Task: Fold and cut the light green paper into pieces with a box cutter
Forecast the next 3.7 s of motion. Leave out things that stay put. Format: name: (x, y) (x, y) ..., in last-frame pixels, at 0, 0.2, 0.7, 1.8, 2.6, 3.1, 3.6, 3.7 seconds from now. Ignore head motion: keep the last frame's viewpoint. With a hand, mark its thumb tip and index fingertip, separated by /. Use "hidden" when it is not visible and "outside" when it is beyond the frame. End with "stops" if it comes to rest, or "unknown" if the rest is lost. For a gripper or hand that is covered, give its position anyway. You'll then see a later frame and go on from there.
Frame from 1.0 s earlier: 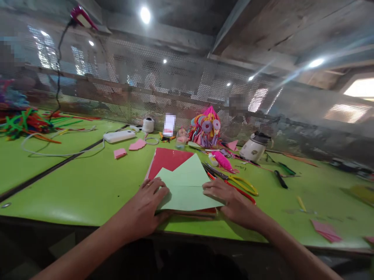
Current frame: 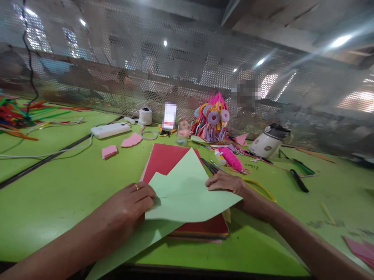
light green paper sheet: (182, 198) (181, 200) (180, 195) (177, 193) (184, 164) (183, 162) (163, 172) (161, 172)
left hand: (146, 204)/(157, 209) (143, 210)/(157, 212) (151, 199)/(158, 202) (151, 199)/(151, 179) (173, 194)/(175, 167) (166, 193)/(170, 185) (157, 173)/(157, 170) (155, 172)/(157, 171)
right hand: (215, 198)/(209, 195) (215, 197)/(208, 194) (216, 194)/(209, 190) (219, 177)/(215, 171) (174, 197)/(168, 171) (163, 222)/(155, 190) (222, 186)/(219, 178) (224, 189)/(221, 179)

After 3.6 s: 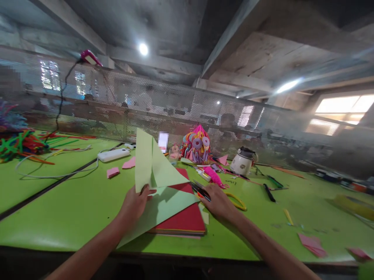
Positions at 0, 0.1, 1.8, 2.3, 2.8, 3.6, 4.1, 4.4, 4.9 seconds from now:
light green paper sheet: (157, 185) (155, 185) (164, 200) (166, 200) (169, 201) (163, 201) (162, 199) (161, 200) (162, 202)
left hand: (152, 185)/(152, 184) (150, 184)/(152, 184) (153, 197)/(157, 183) (156, 197)/(159, 193) (142, 200)/(148, 202) unknown
right hand: (203, 196)/(201, 191) (204, 199)/(203, 192) (192, 208)/(189, 207) (206, 194)/(203, 197) (193, 204)/(194, 203) (194, 199)/(202, 211) (191, 193)/(201, 200) stops

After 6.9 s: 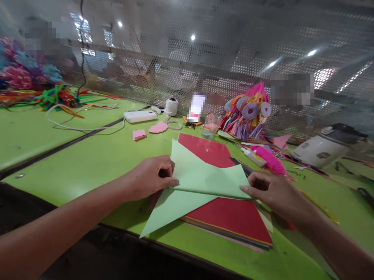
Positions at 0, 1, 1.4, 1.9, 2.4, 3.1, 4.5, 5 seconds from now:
left hand: (178, 180)/(168, 183) (176, 184)/(167, 185) (176, 183)/(168, 185) (176, 183)/(167, 185) (176, 184)/(166, 186) (177, 184)/(165, 186) (183, 196)/(198, 198) (182, 196)/(193, 197)
right hand: (240, 186)/(253, 193) (241, 186)/(254, 193) (240, 185)/(254, 194) (241, 186)/(254, 193) (241, 187)/(253, 193) (242, 188)/(252, 192) (237, 193)/(217, 183) (224, 211)/(202, 196)

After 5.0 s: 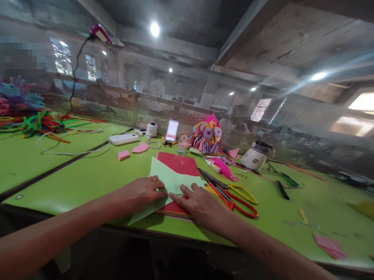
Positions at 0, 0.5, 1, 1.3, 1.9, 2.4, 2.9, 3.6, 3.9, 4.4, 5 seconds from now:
black and orange box cutter: (219, 193) (219, 193) (219, 193) (219, 193) (219, 193) (219, 193) (219, 193) (219, 193) (217, 184) (218, 183) (222, 189)
left hand: (158, 196)/(167, 196) (158, 199)/(165, 202) (144, 200)/(160, 199) (143, 200)/(158, 199) (135, 199)/(147, 205) (138, 198)/(152, 198) (148, 185)/(156, 183) (174, 182)/(177, 184) (174, 183)/(177, 183) (173, 185)/(180, 177) (176, 186)/(184, 185)
right hand: (186, 202)/(171, 194) (202, 201)/(187, 195) (214, 204)/(199, 195) (212, 204)/(200, 196) (218, 204)/(208, 205) (150, 213)/(153, 198) (154, 209)/(158, 202) (192, 200)/(185, 201) (214, 186)/(216, 188) (214, 186)/(211, 185) (224, 194)/(216, 192)

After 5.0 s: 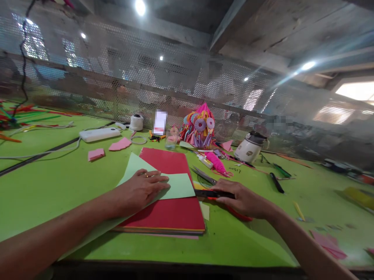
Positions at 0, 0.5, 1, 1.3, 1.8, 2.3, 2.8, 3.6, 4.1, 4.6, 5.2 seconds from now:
black and orange box cutter: (214, 194) (215, 196) (215, 197) (215, 196) (215, 198) (215, 199) (210, 199) (208, 200) (206, 200) (202, 201) (197, 199)
right hand: (217, 197)/(207, 193) (216, 203)/(209, 192) (217, 202)/(209, 193) (216, 201)/(209, 194) (217, 205)/(210, 196) (215, 205)/(208, 197) (212, 206)/(206, 198) (210, 207)/(204, 199) (207, 208)/(203, 201) (203, 208)/(196, 201) (200, 207)/(193, 200)

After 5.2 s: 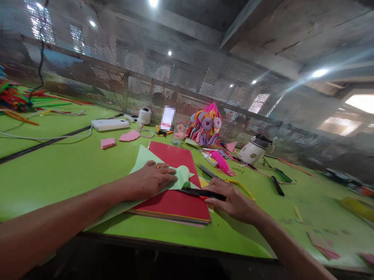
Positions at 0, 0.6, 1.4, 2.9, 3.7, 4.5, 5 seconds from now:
light green paper sheet: (158, 179) (157, 179) (156, 179) (160, 186) (163, 189) stops
black and orange box cutter: (205, 193) (198, 191) (192, 190) (204, 190) (201, 199) (195, 201) (189, 203)
left hand: (170, 182)/(177, 182) (168, 181)/(177, 181) (165, 181)/(179, 174) (147, 173)/(151, 171) (152, 192)/(162, 188) (152, 193)/(160, 192) (152, 193)/(161, 191)
right hand: (207, 200)/(200, 193) (201, 197)/(195, 194) (196, 196)/(188, 192) (205, 195)/(196, 188) (206, 205)/(198, 196) (203, 209)/(194, 199) (198, 210)/(190, 202)

